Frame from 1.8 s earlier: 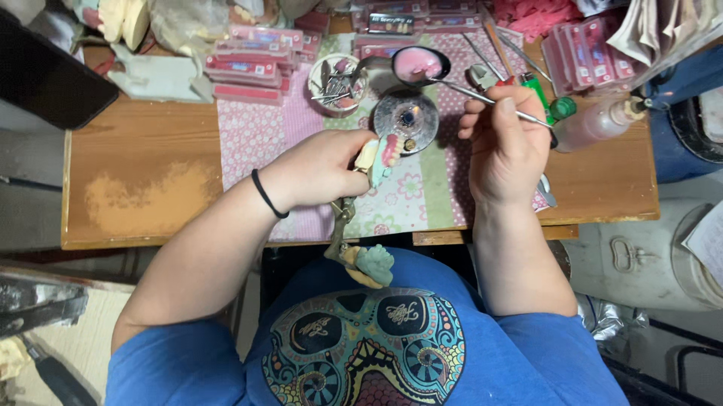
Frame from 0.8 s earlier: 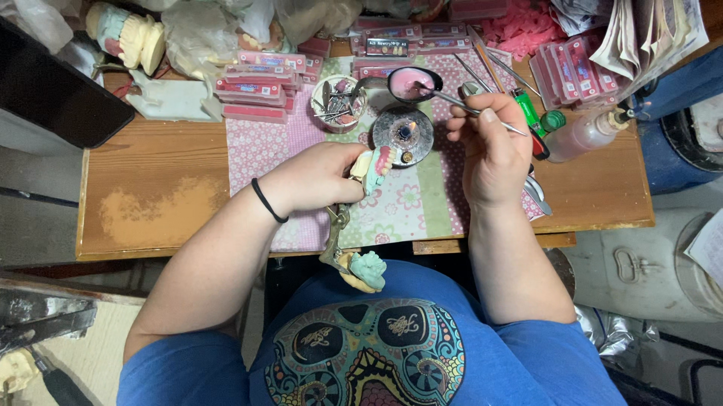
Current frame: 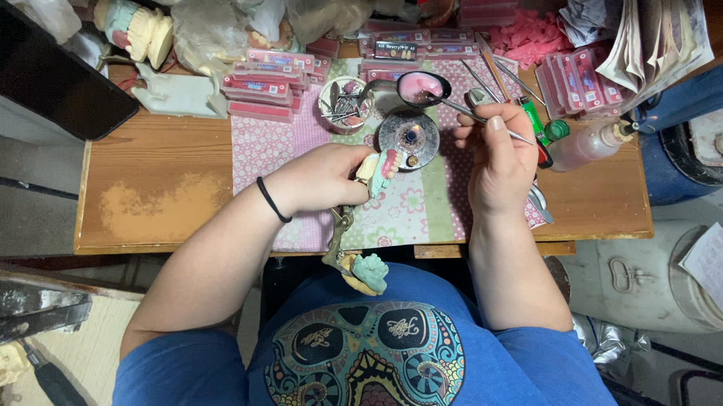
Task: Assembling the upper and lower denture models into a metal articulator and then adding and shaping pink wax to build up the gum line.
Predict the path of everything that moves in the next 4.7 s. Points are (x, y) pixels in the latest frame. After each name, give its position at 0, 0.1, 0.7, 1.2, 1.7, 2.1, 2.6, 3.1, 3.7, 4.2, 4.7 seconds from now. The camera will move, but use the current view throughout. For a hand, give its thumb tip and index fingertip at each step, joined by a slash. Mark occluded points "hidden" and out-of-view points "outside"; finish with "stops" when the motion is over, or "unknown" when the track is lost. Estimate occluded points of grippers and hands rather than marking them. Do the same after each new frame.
metal wax knife: (478, 117) (477, 117) (474, 113) (479, 115) (477, 118) (477, 118) (478, 118) (476, 130) (466, 140) (466, 159) (451, 184)
right hand: (493, 119)/(482, 113) (491, 119)/(480, 112) (495, 115)/(480, 108) (492, 118)/(482, 109) (488, 121)/(478, 113) (493, 120)/(480, 112) (499, 118)/(480, 112) (502, 129)/(483, 125) (493, 140)/(476, 136) (494, 157)/(474, 154) (470, 182)/(454, 176)

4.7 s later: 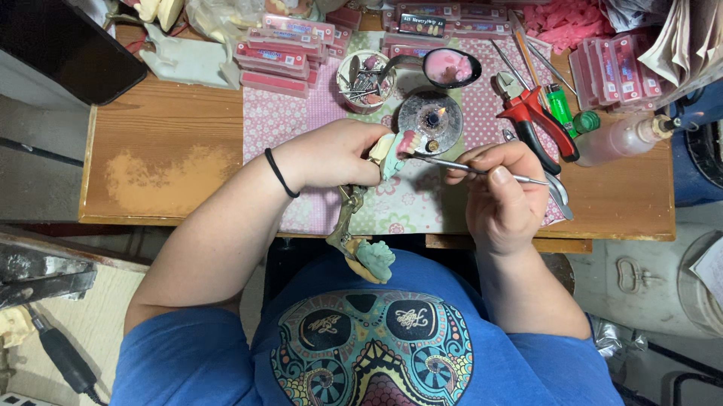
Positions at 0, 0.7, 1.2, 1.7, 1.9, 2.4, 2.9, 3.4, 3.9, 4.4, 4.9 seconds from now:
metal wax knife: (476, 170) (475, 170) (470, 171) (469, 174) (474, 172) (476, 175) (494, 130) (489, 125) (490, 178) (443, 207) (455, 194)
right hand: (496, 169)/(479, 162) (495, 178)/(482, 171) (490, 180)/(470, 172) (491, 180)/(471, 171) (497, 179)/(477, 170) (496, 184)/(480, 175) (522, 129)/(494, 125) (503, 120)/(488, 119) (502, 176)/(480, 172) (442, 223)/(433, 205) (459, 209)/(449, 193)

